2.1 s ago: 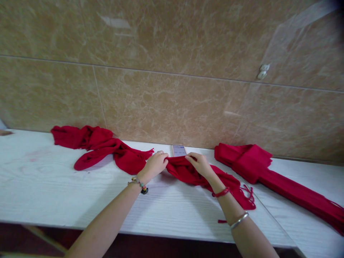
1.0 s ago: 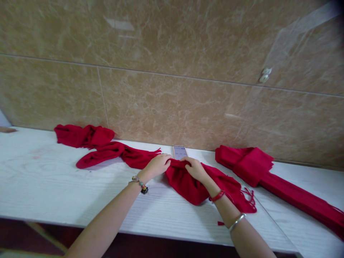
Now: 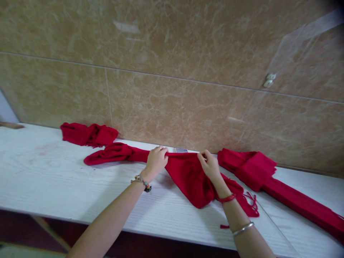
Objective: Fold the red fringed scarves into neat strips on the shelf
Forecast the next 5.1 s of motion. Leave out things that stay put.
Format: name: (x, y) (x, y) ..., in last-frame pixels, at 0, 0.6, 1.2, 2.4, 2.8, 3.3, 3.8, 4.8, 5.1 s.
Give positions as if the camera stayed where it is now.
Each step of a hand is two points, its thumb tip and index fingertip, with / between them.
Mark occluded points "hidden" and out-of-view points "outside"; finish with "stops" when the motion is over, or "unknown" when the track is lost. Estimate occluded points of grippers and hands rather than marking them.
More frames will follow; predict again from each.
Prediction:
red fringed scarf: (183, 171) (174, 171) (170, 172) (184, 175) (180, 173) (179, 178) (181, 172) (174, 172) (176, 167)
left hand: (165, 155)/(168, 154) (170, 159)/(174, 162) (174, 159)/(173, 158) (186, 168)/(190, 164) (181, 161)/(181, 165) (178, 167)/(183, 167) (176, 167)/(176, 154) (173, 154)/(173, 155) (158, 143)/(160, 146)
right hand: (199, 154)/(200, 158) (183, 169)/(179, 161) (175, 176)/(171, 168) (187, 161)/(188, 159) (184, 163)/(185, 164) (180, 168)/(182, 173) (187, 166)/(185, 161) (183, 166)/(178, 158) (197, 169)/(193, 167)

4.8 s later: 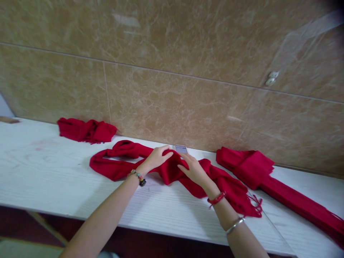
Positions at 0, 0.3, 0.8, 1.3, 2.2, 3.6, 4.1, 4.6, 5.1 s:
red fringed scarf: (172, 170) (174, 164) (173, 167) (184, 166) (182, 174) (187, 168) (188, 170) (185, 171) (186, 174)
left hand: (171, 152)/(172, 153) (157, 140)/(158, 143) (171, 149)/(171, 152) (165, 158)/(173, 153) (174, 160)/(177, 161) (164, 152)/(170, 151) (168, 156)/(173, 156) (169, 154)/(172, 154) (172, 152)/(174, 157)
right hand: (181, 164)/(176, 156) (196, 166)/(191, 164) (177, 170)/(176, 157) (211, 148)/(208, 150) (185, 162)/(180, 157) (197, 151)/(194, 156) (204, 149)/(202, 152) (192, 156)/(191, 150) (192, 153)/(189, 155)

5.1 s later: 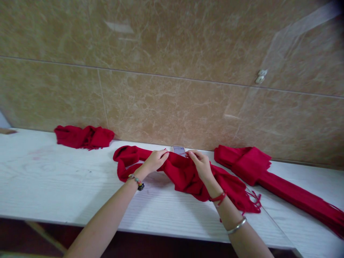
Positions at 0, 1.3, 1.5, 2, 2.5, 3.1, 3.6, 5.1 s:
red fringed scarf: (184, 174) (181, 175) (180, 176) (181, 172) (182, 176) (179, 181) (176, 179) (185, 170)
left hand: (169, 154)/(171, 159) (168, 155)/(170, 156) (166, 156)/(169, 158) (166, 153)/(168, 157) (173, 152)/(169, 158) (162, 147)/(161, 151) (152, 141)/(154, 144) (158, 156)/(162, 157)
right hand: (188, 153)/(185, 155) (181, 161)/(180, 163) (181, 160)/(183, 165) (192, 151)/(192, 156) (195, 149)/(193, 158) (182, 161)/(183, 160) (180, 163)/(179, 164) (197, 152)/(195, 152)

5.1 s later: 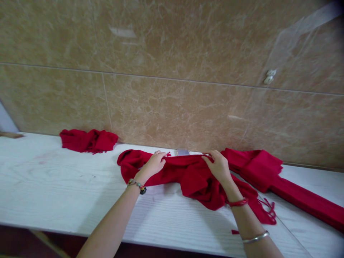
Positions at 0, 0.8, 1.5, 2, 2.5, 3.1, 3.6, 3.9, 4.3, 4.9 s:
red fringed scarf: (192, 176) (196, 184) (191, 175) (196, 177) (204, 174) (198, 191) (199, 182) (202, 179) (201, 187) (202, 190)
left hand: (163, 160)/(168, 161) (170, 157)/(172, 160) (169, 158)/(175, 158) (171, 171)/(172, 171) (150, 160)/(156, 161) (171, 163)/(173, 167) (163, 163)/(161, 166) (153, 161)/(156, 163) (167, 167)/(169, 171) (158, 166)/(162, 167)
right hand: (204, 156)/(202, 156) (176, 164)/(172, 159) (190, 153)/(190, 154) (198, 149)/(200, 157) (220, 149)/(220, 155) (177, 169)/(174, 164) (190, 160)/(195, 163) (208, 155)/(213, 158) (189, 165)/(185, 159) (181, 166)/(185, 172)

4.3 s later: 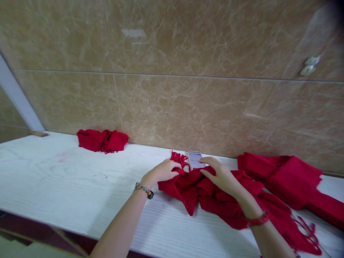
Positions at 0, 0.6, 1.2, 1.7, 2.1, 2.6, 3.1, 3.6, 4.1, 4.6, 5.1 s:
red fringed scarf: (218, 197) (218, 201) (216, 192) (215, 187) (210, 203) (223, 208) (221, 194) (217, 198) (221, 205) (200, 173) (207, 188)
left hand: (178, 172)/(180, 175) (168, 169)/(172, 170) (152, 146)/(155, 145) (149, 147)/(149, 151) (144, 161)/(143, 166) (169, 162)/(170, 163) (160, 156)/(162, 158) (169, 158)/(165, 160) (171, 161)/(168, 157) (130, 149)/(131, 146) (125, 143)/(128, 141)
right hand: (202, 170)/(198, 164) (194, 172)/(199, 179) (205, 166)/(202, 166) (208, 161)/(206, 164) (187, 180)/(183, 177) (196, 182)/(195, 185) (166, 167)/(166, 161) (193, 152)/(193, 153) (193, 155)/(191, 158) (182, 131)/(180, 135) (150, 178)/(151, 167)

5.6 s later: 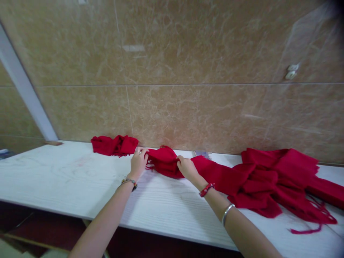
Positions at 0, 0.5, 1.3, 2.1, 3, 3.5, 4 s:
red fringed scarf: (223, 179) (230, 181) (231, 180) (230, 178) (230, 172) (240, 174) (220, 169)
left hand: (147, 153)/(150, 150) (164, 165)/(165, 166) (142, 153)/(142, 152) (137, 150)/(139, 150) (140, 154)/(142, 152) (191, 171)/(192, 165) (171, 152)/(172, 152)
right hand: (179, 163)/(175, 160) (163, 176)/(165, 161) (182, 163)/(178, 163) (196, 155)/(193, 153) (199, 162)/(189, 156) (210, 166)/(201, 159) (229, 162)/(222, 160)

